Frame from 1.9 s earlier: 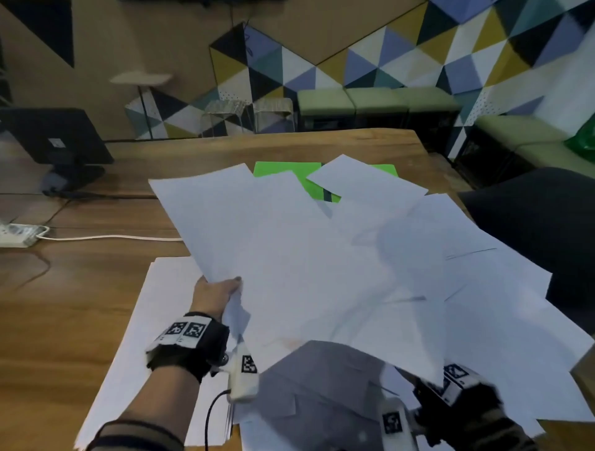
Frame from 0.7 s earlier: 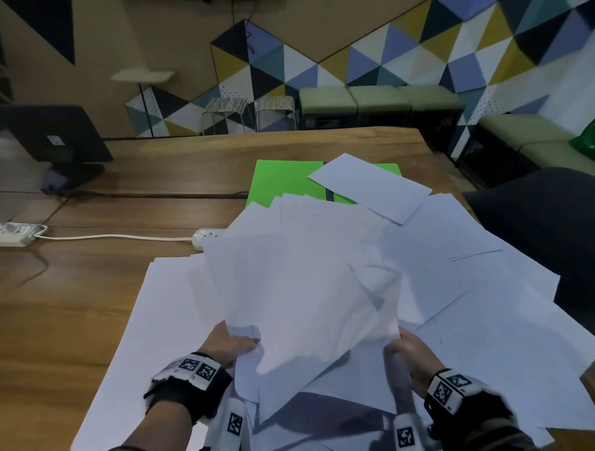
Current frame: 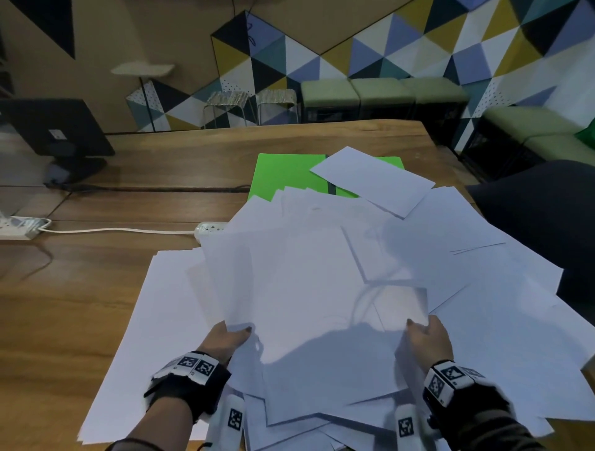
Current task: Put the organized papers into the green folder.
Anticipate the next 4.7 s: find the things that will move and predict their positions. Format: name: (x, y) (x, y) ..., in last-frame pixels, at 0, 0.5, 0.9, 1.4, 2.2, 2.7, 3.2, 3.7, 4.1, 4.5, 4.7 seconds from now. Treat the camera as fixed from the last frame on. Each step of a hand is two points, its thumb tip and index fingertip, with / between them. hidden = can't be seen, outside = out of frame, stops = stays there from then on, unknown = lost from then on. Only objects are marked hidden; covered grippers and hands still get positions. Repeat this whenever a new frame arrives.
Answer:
bunch of white paper sheets: (316, 321) (317, 309) (317, 318) (314, 325) (325, 324) (329, 320) (348, 339) (374, 339) (369, 334) (347, 339) (349, 341)
left hand: (252, 335)/(252, 341) (262, 330)/(258, 320) (257, 336)/(255, 330) (279, 323)/(281, 321) (268, 294)/(248, 319) (282, 310)/(274, 311) (328, 321)/(322, 309) (298, 295)/(274, 278) (303, 318)/(304, 321) (304, 303)/(299, 321) (319, 311)/(310, 316)
right hand: (410, 319)/(415, 328) (383, 345)/(399, 350) (391, 307)/(403, 309) (370, 308)/(361, 312) (398, 308)/(389, 296) (364, 310)/(388, 284) (364, 343)/(370, 333) (414, 335)/(417, 328) (415, 333)/(419, 325) (391, 339)/(392, 328) (388, 342)/(391, 331)

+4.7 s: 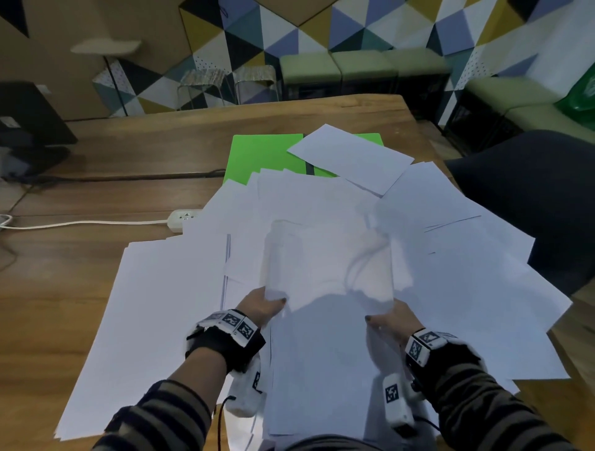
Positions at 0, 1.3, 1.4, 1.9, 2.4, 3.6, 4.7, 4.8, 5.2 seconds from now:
bunch of white paper sheets: (327, 321) (338, 322) (339, 322) (332, 316) (313, 320) (315, 174) (300, 205) (300, 203) (267, 232)
left hand: (294, 294)/(287, 299) (279, 310)/(264, 300) (282, 312)/(266, 303) (280, 305)/(274, 302) (283, 307)/(277, 297) (276, 217)/(259, 202) (267, 234)/(242, 206) (268, 238)/(249, 215) (213, 233)/(206, 216)
right hand: (366, 319)/(368, 309) (404, 274)/(403, 280) (411, 274)/(404, 273) (404, 278)/(414, 272) (384, 289)/(377, 286) (365, 223)/(381, 199) (342, 243)/(367, 218) (342, 244)/(358, 228) (312, 250)/(321, 230)

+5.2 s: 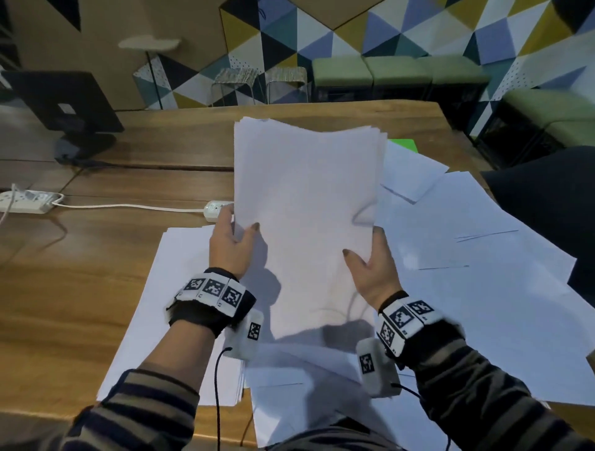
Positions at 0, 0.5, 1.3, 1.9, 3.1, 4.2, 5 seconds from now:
bunch of white paper sheets: (307, 228) (196, 305) (183, 303) stops
bunch of white paper sheets: hidden hidden (313, 270) (343, 273) (375, 274) (351, 295) (360, 191)
left hand: (254, 224)/(247, 208) (149, 285)/(153, 267) (260, 282)/(236, 246) (306, 278)/(291, 260) (283, 255)/(261, 245) (292, 290)/(292, 288) (297, 215)/(297, 198)
right hand: (349, 249)/(358, 230) (242, 322)/(246, 305) (354, 291)/(359, 286) (381, 292)/(418, 275) (422, 307)/(420, 291) (398, 311)/(396, 299) (408, 241)/(416, 240)

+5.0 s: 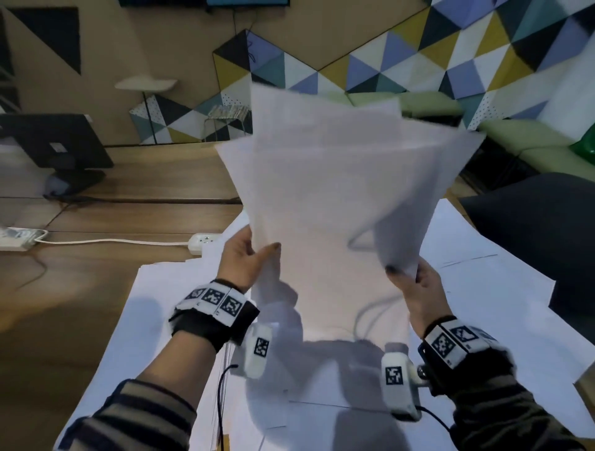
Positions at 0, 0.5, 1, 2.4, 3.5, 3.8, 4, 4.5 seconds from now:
bunch of white paper sheets: (337, 223) (339, 255) (341, 269) (355, 334) (333, 331) (326, 336) (324, 339) (332, 334)
left hand: (277, 248)/(275, 231) (301, 260)/(283, 234) (304, 267)/(287, 245) (308, 315)/(290, 307) (272, 320)/(274, 304) (277, 335)/(274, 309) (268, 329)/(268, 318) (295, 328)/(296, 317)
right hand: (385, 270)/(391, 270) (378, 268)/(386, 267) (376, 274)/(383, 255) (402, 346)/(400, 341) (387, 339)/(387, 343) (374, 339)/(376, 332) (371, 336)/(378, 332) (373, 333)/(380, 324)

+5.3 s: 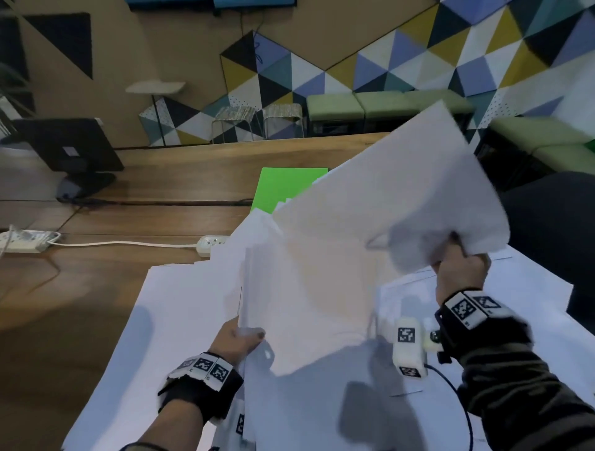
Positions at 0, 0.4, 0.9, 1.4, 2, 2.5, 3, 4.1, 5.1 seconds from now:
bunch of white paper sheets: (311, 339) (306, 343) (325, 346) (329, 318) (354, 246) (353, 264) (367, 257) (338, 344) (312, 329)
single white paper sheet: (400, 200) (398, 235) (334, 337) hidden hidden hidden hidden hidden hidden
left hand: (267, 335)/(263, 334) (251, 333)/(250, 326) (278, 334)/(278, 341) (293, 325)/(289, 309) (306, 275)/(296, 258) (313, 285)/(296, 259) (262, 278)/(251, 296) (312, 338)/(299, 327) (272, 325)/(265, 307)
right hand: (448, 228)/(451, 236) (436, 211)/(437, 208) (375, 284)/(373, 271) (370, 305)/(402, 284) (389, 273)/(400, 271) (377, 281)/(394, 257) (398, 278)/(402, 273) (375, 339)/(378, 330) (368, 291)/(376, 293)

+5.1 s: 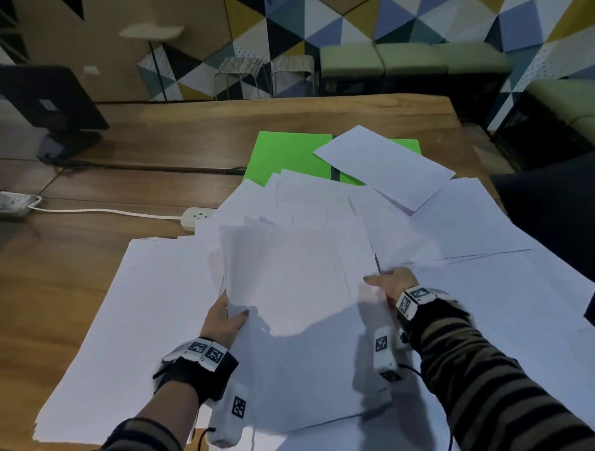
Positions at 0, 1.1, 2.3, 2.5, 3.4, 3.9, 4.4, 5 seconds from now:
bunch of white paper sheets: (297, 316) (291, 334) (245, 283) (238, 275) (283, 323) (293, 373) (307, 332) (307, 338)
few loose white paper sheets: hidden (366, 195) (341, 251) (363, 252) (435, 212) (365, 192) (321, 260) (316, 263)
left hand: (254, 311)/(249, 290) (241, 317)/(240, 305) unknown
right hand: (362, 279)/(372, 280) (448, 237)/(437, 215) (412, 258)/(407, 256) (410, 283)/(412, 277) (448, 266)/(453, 255) (397, 248)/(405, 235) (387, 284)/(381, 265) (391, 282)/(382, 268)

